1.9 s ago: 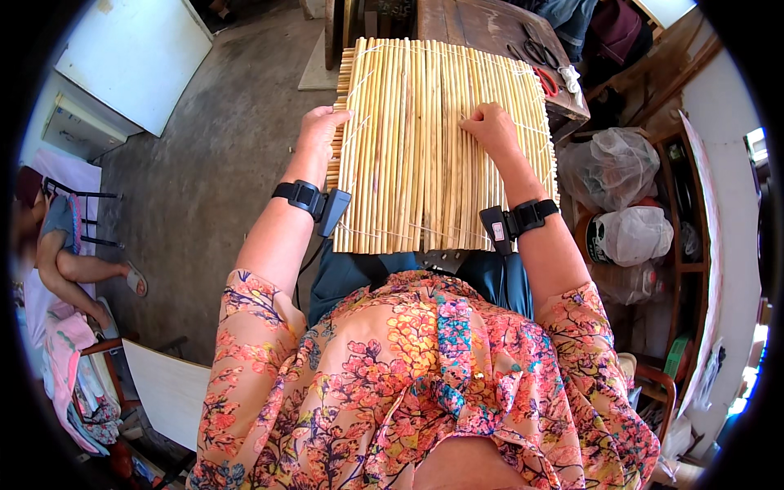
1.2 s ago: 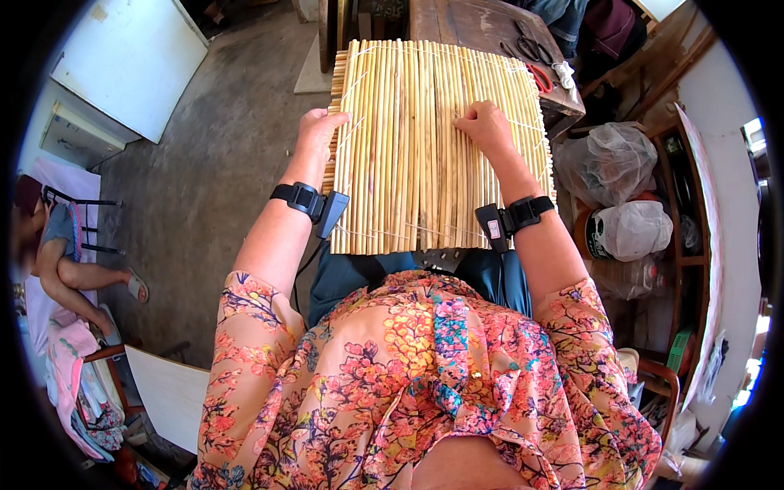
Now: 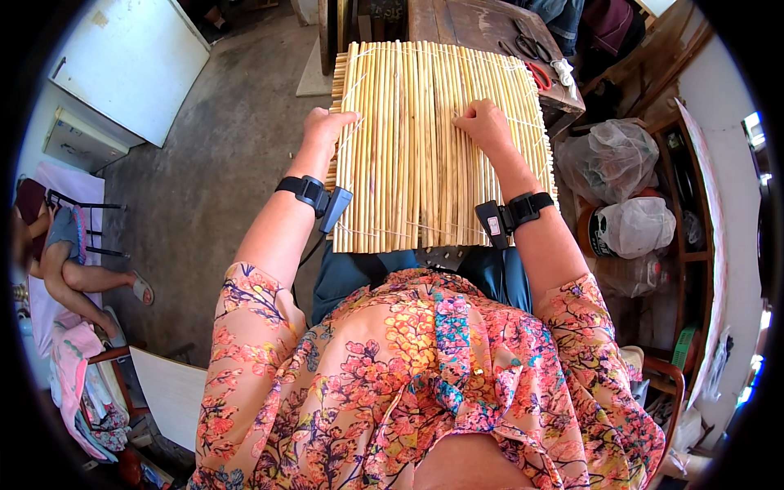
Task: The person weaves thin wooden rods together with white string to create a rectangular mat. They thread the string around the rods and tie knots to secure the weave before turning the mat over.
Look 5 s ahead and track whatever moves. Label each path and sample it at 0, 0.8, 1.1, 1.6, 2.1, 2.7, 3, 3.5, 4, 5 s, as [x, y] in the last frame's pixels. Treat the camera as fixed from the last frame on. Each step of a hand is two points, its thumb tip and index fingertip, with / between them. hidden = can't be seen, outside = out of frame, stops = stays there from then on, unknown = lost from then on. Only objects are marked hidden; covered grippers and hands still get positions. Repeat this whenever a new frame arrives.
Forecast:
left hand: [356, 114]/[347, 115] [360, 111]/[343, 109] [365, 111]/[344, 107] [367, 110]/[343, 104] [371, 110]/[336, 99] [375, 111]/[348, 76] [376, 113]/[347, 80] [378, 113]/[349, 79] [384, 113]/[352, 79] [392, 114]/[355, 82]

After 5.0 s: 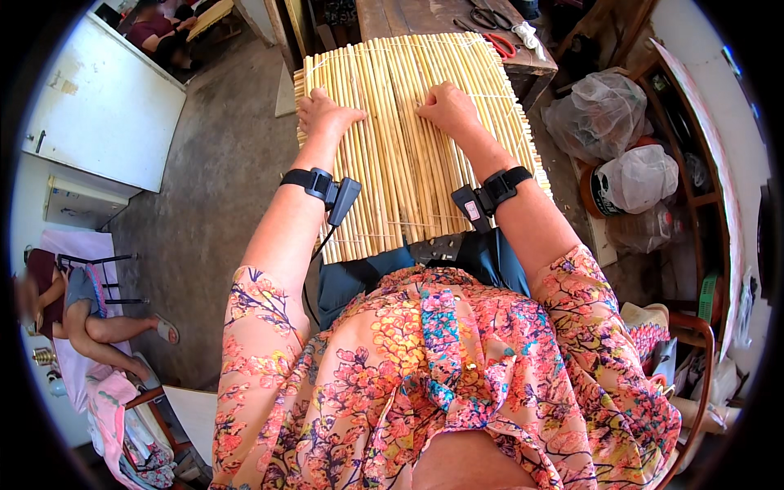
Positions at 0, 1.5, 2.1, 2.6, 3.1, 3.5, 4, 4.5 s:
left hand: [362, 115]/[320, 92] [373, 110]/[328, 84] [376, 108]/[329, 81] [378, 109]/[330, 81] [381, 109]/[330, 79] [385, 109]/[329, 77] [381, 107]/[341, 71] [392, 107]/[357, 77]

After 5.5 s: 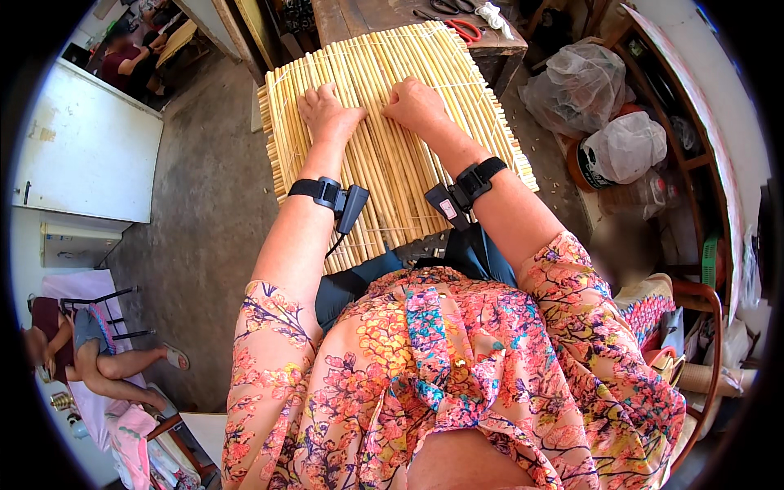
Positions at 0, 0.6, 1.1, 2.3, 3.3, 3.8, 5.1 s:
white string: [461, 85] [461, 83] [461, 83] [462, 85] [465, 81] [474, 91] [503, 80]
left hand: [361, 112]/[331, 85] [361, 112]/[332, 84] [362, 112]/[333, 85] [366, 112]/[333, 85] [378, 118]/[370, 98] [387, 140]/[392, 123] [385, 146]/[389, 127]
right hand: [389, 106]/[395, 100] [385, 107]/[398, 104] [386, 108]/[398, 103] [386, 107]/[399, 103] [417, 86]/[420, 87] [404, 95]/[405, 94] [498, 38]/[502, 41]

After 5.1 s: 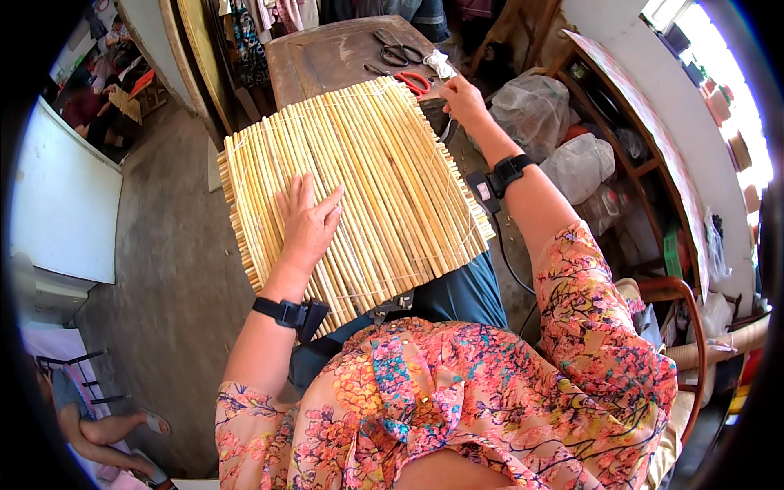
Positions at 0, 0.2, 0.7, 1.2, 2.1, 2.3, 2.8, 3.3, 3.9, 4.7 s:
white string: [446, 130] [446, 127] [442, 136] [418, 138] [403, 152] [403, 154] [407, 161] [406, 162] [404, 162] [416, 140]
metal thimble ring: hidden hidden hidden [389, 172] [339, 207] [339, 209] [340, 213] [339, 214] [338, 215] hidden
left hand: [339, 210]/[341, 190] [335, 217]/[340, 195] [333, 224]/[340, 202] [354, 229]/[335, 197] [353, 216]/[342, 190] [352, 217]/[342, 191] [350, 220]/[347, 195] [348, 221]/[347, 196] [338, 220]/[334, 205] [360, 247]/[352, 210]
right hand: [439, 89]/[442, 91] [437, 79]/[440, 80] [431, 89]/[434, 87] [398, 154]/[396, 161] [357, 205]/[357, 209] [355, 212]/[353, 217] [359, 231]/[360, 232] [361, 239]/[363, 242] [359, 243]/[341, 221] [361, 184]/[363, 186]

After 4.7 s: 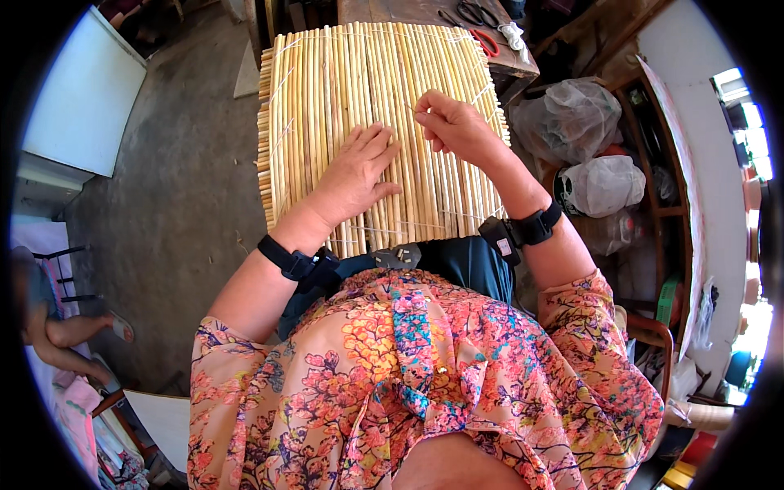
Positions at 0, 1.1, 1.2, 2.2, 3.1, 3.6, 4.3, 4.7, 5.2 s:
woven wooden rod mat: [381, 135] [381, 135] [381, 135] [381, 135] [381, 135] [389, 127] [385, 118] [393, 156] [398, 171]
white string: [479, 96] [480, 101] [481, 101] [477, 103] [465, 110] stops
left hand: [395, 183]/[397, 141] [403, 180]/[405, 142] [403, 180]/[405, 142] [406, 182]/[406, 142] [271, 152]/[270, 145] [293, 173]/[292, 145] [279, 188]/[278, 156] [300, 202]/[303, 178] [312, 222]/[310, 194]
right hand: [417, 116]/[418, 120] [412, 99]/[420, 103] [412, 99]/[420, 102] [407, 101]/[407, 104] [522, 147]/[529, 135] [506, 143]/[510, 135] [494, 96]/[510, 72] [420, 97]/[421, 38] [416, 123]/[379, 62]

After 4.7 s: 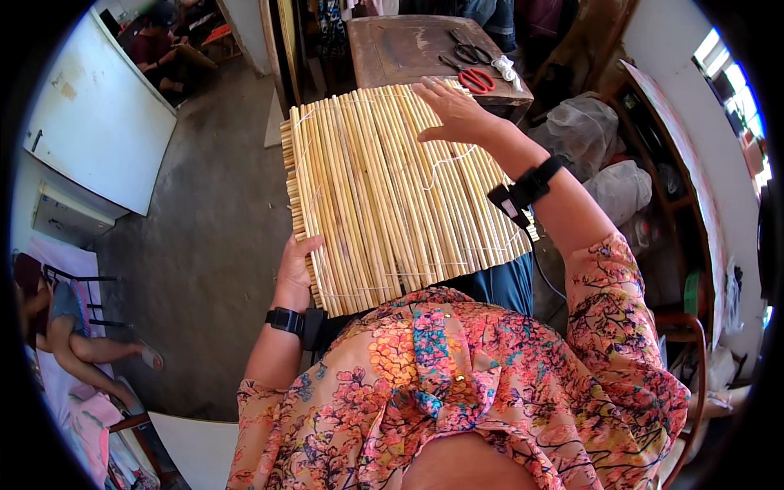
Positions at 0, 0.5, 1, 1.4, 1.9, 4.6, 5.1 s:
woven wooden rod mat: [402, 194] [406, 206] [408, 209] stops
left hand: [321, 240]/[323, 219] [332, 258]/[330, 233] [336, 259]/[336, 235] [334, 258]/[337, 236] [336, 261]/[336, 237] [433, 298]/[433, 211] unknown
right hand: [421, 138]/[415, 83] [420, 162]/[383, 109] [428, 171]/[379, 113] unknown

